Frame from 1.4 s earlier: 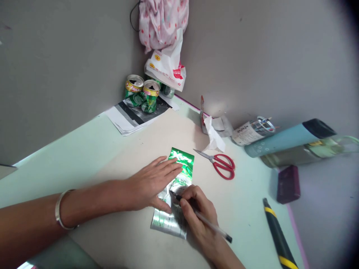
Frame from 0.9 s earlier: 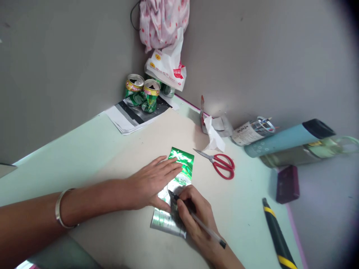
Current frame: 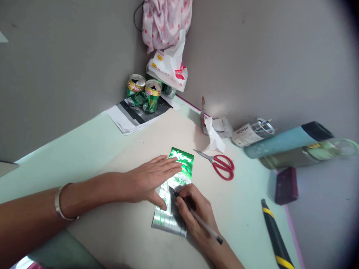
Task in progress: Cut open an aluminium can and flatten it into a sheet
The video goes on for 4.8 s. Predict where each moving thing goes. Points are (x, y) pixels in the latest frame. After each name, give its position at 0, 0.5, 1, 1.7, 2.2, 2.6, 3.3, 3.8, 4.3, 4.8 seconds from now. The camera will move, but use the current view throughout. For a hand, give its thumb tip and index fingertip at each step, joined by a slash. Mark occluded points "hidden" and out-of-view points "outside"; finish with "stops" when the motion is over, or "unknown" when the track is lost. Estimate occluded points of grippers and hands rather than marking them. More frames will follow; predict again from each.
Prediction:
clear pen with black grip: (196, 215) (192, 207) (198, 204) (198, 205) (194, 204) (192, 204) (198, 202) (202, 203) (198, 202) (197, 203)
right hand: (181, 197)/(183, 205) (177, 191)/(180, 198) (181, 191)/(185, 199) (179, 192)/(184, 199) (177, 191)/(182, 197) (176, 191)/(181, 196) (180, 189)/(186, 196) (180, 193)/(186, 200) stops

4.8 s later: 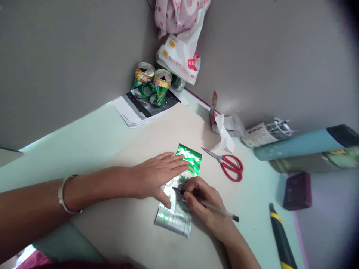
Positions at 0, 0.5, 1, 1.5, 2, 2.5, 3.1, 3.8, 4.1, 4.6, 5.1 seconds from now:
clear pen with black grip: (205, 204) (207, 206) (209, 207) (209, 207) (210, 210) (209, 215) (206, 215) (209, 212) stops

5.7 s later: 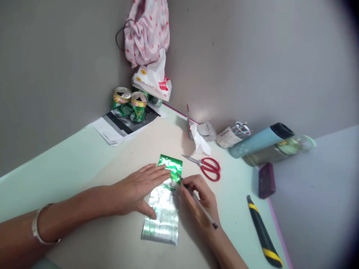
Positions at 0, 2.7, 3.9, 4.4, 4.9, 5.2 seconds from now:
light blue thermos bottle: (257, 142) hidden (250, 200) (232, 178) (234, 171) (232, 170)
black thermos lid: (282, 132) hidden (258, 147) (253, 129) (239, 129) (245, 130)
left hand: (157, 218)/(173, 177) (161, 219)/(172, 185) (233, 137)/(240, 113) (251, 134)/(227, 134) (244, 133)/(232, 130) (223, 144)/(232, 130)

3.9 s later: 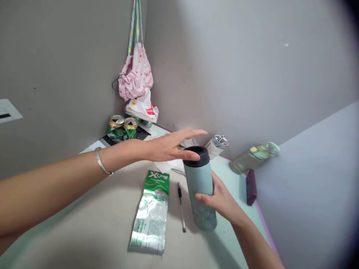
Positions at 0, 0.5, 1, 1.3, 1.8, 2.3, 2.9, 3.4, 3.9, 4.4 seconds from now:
light blue thermos bottle: (201, 193) (192, 180) (194, 174) (196, 174) stops
black thermos lid: (196, 155) (192, 144) (190, 144) (191, 145) (189, 146) (189, 145) (186, 132) (186, 133) (190, 135) (186, 135)
left hand: (192, 150)/(199, 132) (206, 146)/(195, 147) (205, 145)/(201, 144) (191, 155)/(200, 144) (200, 146)/(185, 147) (188, 151)/(197, 145) (199, 130)/(182, 135) (199, 132)/(183, 134) (202, 133)/(189, 134) (198, 135)/(184, 134)
right hand: (195, 189)/(195, 170) (182, 175)/(189, 160) (184, 171)/(191, 157) (187, 170)/(192, 158) (188, 171)/(191, 155) (189, 171)/(192, 156) (189, 171)/(192, 157) (189, 170)/(193, 157) (190, 169)/(194, 154) (190, 172)/(193, 160)

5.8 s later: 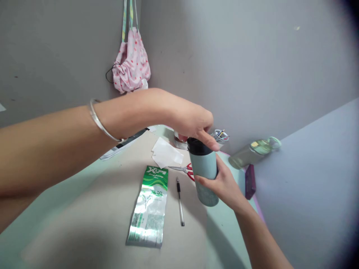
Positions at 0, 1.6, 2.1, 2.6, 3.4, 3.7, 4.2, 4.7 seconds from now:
clear pen with black grip: (180, 201) (180, 201) (180, 201) (188, 209) (177, 213) (173, 217) stops
light blue thermos bottle: (205, 175) (234, 146) stops
black thermos lid: (200, 145) (250, 134) stops
left hand: (212, 146)/(204, 140) (146, 177)/(162, 159) (148, 202)/(159, 181) (142, 233)/(156, 188) (148, 228)/(157, 188) stops
right hand: (194, 173)/(199, 153) (227, 139)/(231, 139) (189, 184)/(190, 184) (183, 192)/(179, 184) (161, 202)/(158, 203) (160, 204)/(157, 205) (160, 203)/(157, 205) (157, 206)/(155, 207)

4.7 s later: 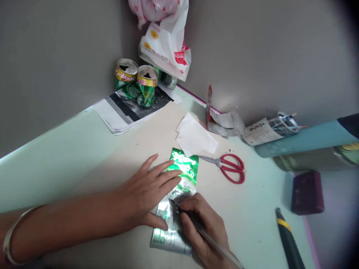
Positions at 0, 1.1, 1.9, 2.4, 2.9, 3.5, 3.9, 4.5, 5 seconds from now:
flattened green and silver aluminium can sheet: (176, 200) (176, 200) (177, 199) (175, 196) (181, 215) (171, 218) (171, 211) (167, 199) (163, 199)
clear pen with black grip: (205, 234) (222, 218) outside (194, 267) outside outside outside (220, 246) (219, 245)
left hand: (168, 228)/(182, 182) (166, 227)/(181, 182) (151, 193)/(186, 186) (154, 185)/(183, 188) (165, 197)/(184, 203) (175, 205)/(186, 190) (174, 216)/(186, 187) (167, 208)/(181, 196) (165, 206)/(168, 198)
right hand: (184, 213)/(181, 215) (194, 195)/(189, 194) (178, 251)/(183, 221) (167, 244)/(180, 215) (180, 250)/(191, 226) (206, 237)/(203, 222) (204, 228)/(204, 215) (202, 218)/(208, 207) (202, 217)/(207, 208)

